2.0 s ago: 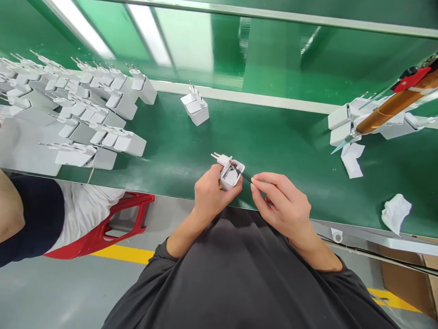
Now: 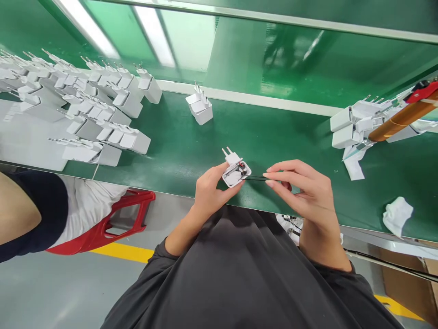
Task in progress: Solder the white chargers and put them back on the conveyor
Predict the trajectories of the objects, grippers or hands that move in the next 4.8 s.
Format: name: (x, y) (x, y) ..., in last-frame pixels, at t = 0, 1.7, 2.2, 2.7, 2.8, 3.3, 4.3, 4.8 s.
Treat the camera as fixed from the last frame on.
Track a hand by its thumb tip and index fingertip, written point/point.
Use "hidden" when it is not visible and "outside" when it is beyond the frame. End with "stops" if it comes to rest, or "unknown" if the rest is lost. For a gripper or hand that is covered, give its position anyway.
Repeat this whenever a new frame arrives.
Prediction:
white charger: (235, 172) (220, 172) (219, 172) (217, 170) (219, 170) (210, 124) (148, 121) (169, 125)
black tweezers: (257, 178) (268, 163) stops
small bunch of white chargers: (200, 107) (200, 107) (200, 107) (200, 107) (200, 107) (200, 107) (178, 111) (160, 116)
left hand: (240, 180)/(233, 165) (228, 173)/(220, 162) (228, 171)/(222, 163) (223, 170)/(218, 163) (224, 171)/(217, 162) (217, 135)/(211, 121) (109, 96)/(157, 81) (180, 122)/(136, 88)

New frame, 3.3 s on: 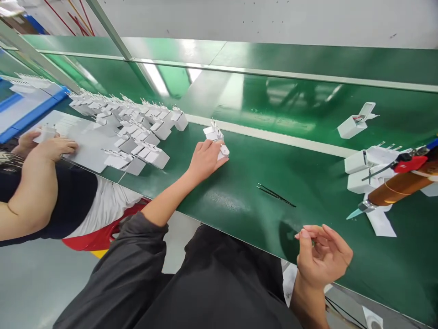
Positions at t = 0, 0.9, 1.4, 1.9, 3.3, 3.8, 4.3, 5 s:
white charger: (222, 152) (170, 146) (188, 149) (177, 137) hidden hidden hidden hidden
small bunch of white chargers: (214, 135) (196, 140) (184, 141) (173, 131) hidden hidden hidden hidden
white charger with open plug cap: (353, 126) (353, 126) (353, 126) (353, 126) (353, 126) (353, 126) (248, 107) (252, 152)
left hand: (227, 161)/(223, 149) (148, 130)/(184, 119) (198, 147)/(171, 121) (186, 138)/(163, 114) (207, 160)/(219, 143) (190, 139)/(187, 119) (204, 129)/(200, 111) (243, 161)/(258, 137)
right hand: (299, 233)/(327, 228) (294, 233)/(315, 223) (292, 231)/(307, 219) (287, 227)/(300, 214) outside (210, 220)/(205, 207) (243, 111)/(251, 109) (248, 161)/(252, 142)

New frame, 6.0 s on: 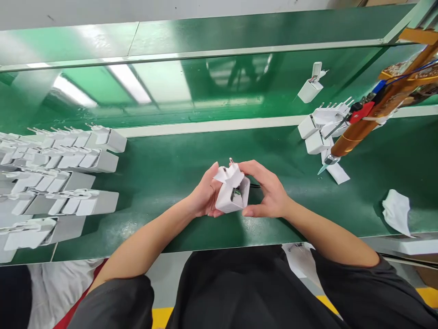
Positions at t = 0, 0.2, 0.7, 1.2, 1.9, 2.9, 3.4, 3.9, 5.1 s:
white charger with open plug cap: (232, 191) (230, 191) (229, 190) (225, 173) (222, 172) (181, 148) (194, 149) (203, 144) (202, 149)
white charger with open plug cap: (311, 89) (311, 89) (311, 89) (311, 89) (311, 89) (231, 92) (232, 163) (258, 169) (253, 171)
left hand: (218, 161)/(247, 192) (218, 158)/(248, 192) (215, 156)/(249, 184) (221, 174)/(227, 167) (243, 194)/(219, 160) (173, 136)/(194, 139) (188, 138)/(199, 142) (197, 141)/(201, 142) (213, 161)/(206, 147)
right hand: (241, 219)/(232, 170) (236, 213)/(231, 169) (234, 207)/(230, 166) (239, 185)/(233, 159) (241, 181)/(233, 163) (226, 100)/(231, 91) (242, 177)/(236, 154) (259, 177)/(258, 162) (255, 182)/(252, 166)

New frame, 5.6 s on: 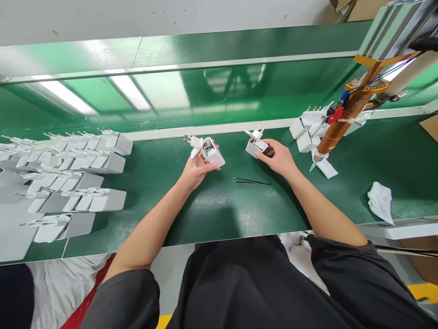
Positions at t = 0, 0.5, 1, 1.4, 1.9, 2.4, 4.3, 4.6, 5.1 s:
white charger with open plug cap: (211, 154) (247, 172) (234, 203) (219, 213) (220, 218) (218, 225) (237, 233) (229, 225) (229, 226)
orange dispensing tool with red trigger: (337, 131) (337, 131) (337, 131) (337, 121) (260, 179) (249, 187) (209, 151) (230, 202) (243, 230)
left hand: (219, 166)/(212, 142) (240, 192)/(231, 148) (249, 209)/(234, 180) (229, 217)/(219, 194) (226, 226)/(220, 210) (227, 231)/(223, 215) (277, 248)/(268, 219) (244, 227)/(231, 215) (245, 229)/(226, 217)
right hand: (257, 153)/(259, 142) (242, 191)/(248, 161) (241, 219)/(246, 191) (318, 130)/(325, 118) (215, 217)/(241, 189) (188, 239)/(212, 192) (175, 211)/(205, 186) (161, 282)/(197, 211) (173, 272)/(201, 223)

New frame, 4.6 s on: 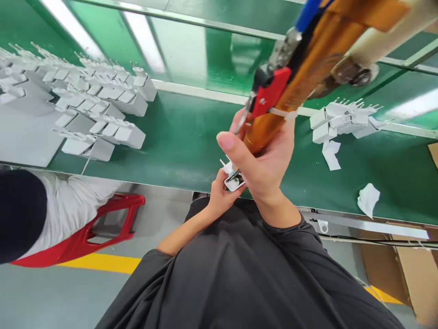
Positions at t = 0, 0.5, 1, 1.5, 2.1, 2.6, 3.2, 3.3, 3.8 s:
white charger with open plug cap: (234, 180) (236, 179) (238, 177) (215, 171) (209, 164) stops
orange dispensing tool with red trigger: (277, 110) (280, 126) (273, 125) (328, 132) (342, 132) stops
left hand: (248, 183)/(237, 174) (250, 183)/(235, 171) (251, 181)/(238, 170) (221, 173)/(218, 164) (216, 171)/(211, 158) (213, 159)/(211, 148) (215, 162)/(214, 153) (217, 162)/(212, 154) (215, 166)/(210, 152)
right hand: (222, 139)/(246, 114) (226, 142)/(251, 119) (237, 147)/(253, 117) (301, 138)/(314, 120) (316, 139)/(335, 121) (316, 138)/(335, 121) (312, 140)/(332, 121) stops

